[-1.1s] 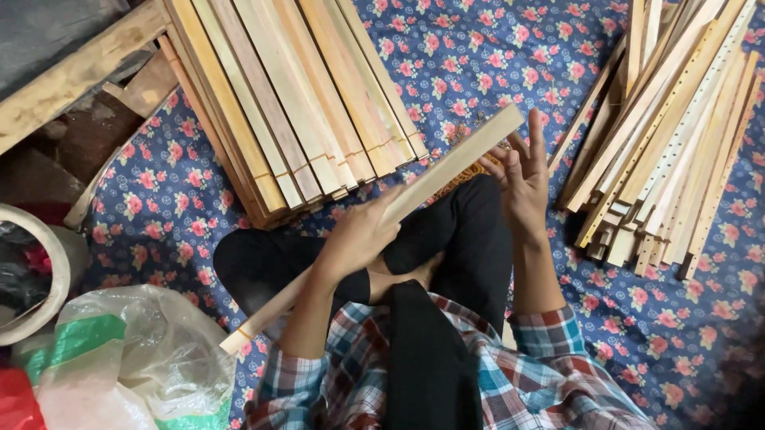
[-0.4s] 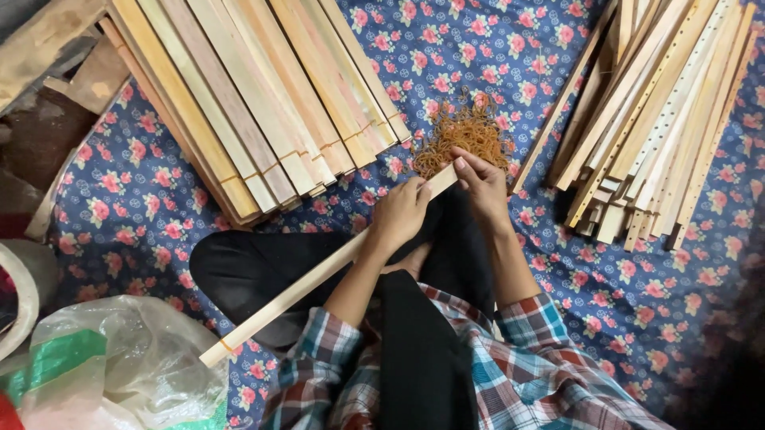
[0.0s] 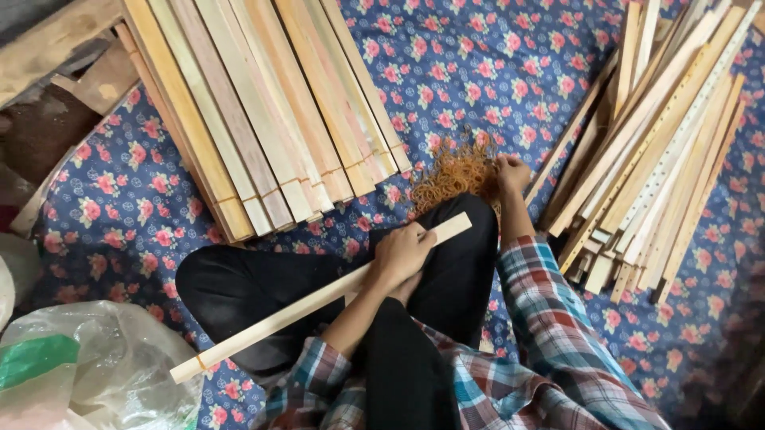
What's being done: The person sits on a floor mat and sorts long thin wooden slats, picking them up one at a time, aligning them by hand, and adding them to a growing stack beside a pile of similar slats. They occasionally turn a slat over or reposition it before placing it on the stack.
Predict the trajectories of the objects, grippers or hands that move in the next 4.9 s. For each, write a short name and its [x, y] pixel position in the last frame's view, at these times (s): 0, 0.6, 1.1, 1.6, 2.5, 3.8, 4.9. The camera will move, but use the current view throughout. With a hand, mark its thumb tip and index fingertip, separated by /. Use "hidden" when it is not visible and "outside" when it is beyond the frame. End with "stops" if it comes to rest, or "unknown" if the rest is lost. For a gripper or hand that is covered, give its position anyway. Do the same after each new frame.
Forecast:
banded bundle of pale wooden slats: [320, 299] [332, 294] [329, 319] [312, 344] [216, 318] [386, 70] [347, 28]
orange rubber band: hidden hidden hidden [425, 271] [425, 306] hidden hidden
left hand: [436, 235]/[426, 242] [437, 233]/[426, 239] [434, 252]/[431, 253] [387, 230]/[391, 234] [409, 310]/[405, 312] [437, 191]/[419, 153] [393, 124]/[387, 113]
right hand: [494, 154]/[500, 155] [498, 175]/[493, 169] [447, 247]/[453, 203] [479, 315]/[472, 336] [430, 303]/[428, 289] [418, 205]/[425, 188] [389, 151]/[389, 138]

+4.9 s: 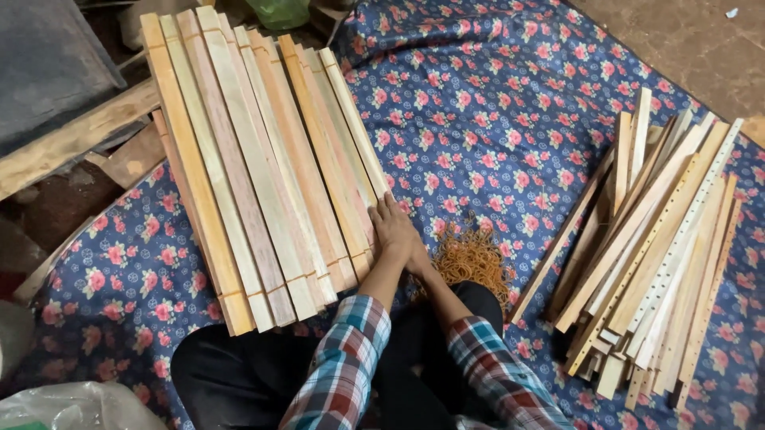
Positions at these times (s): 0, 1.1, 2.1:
banded bundle of pale wooden slats: [361, 137] [386, 168] [386, 168]
thin wooden slat: [562, 236] [562, 236] [485, 280]
thin wooden slat: hidden [601, 256] [578, 249]
left hand: [401, 215]/[395, 203] [505, 328]/[507, 324] [477, 341]/[477, 329]
right hand: [397, 243]/[397, 229] [541, 317]/[540, 314] [538, 308]/[538, 306]

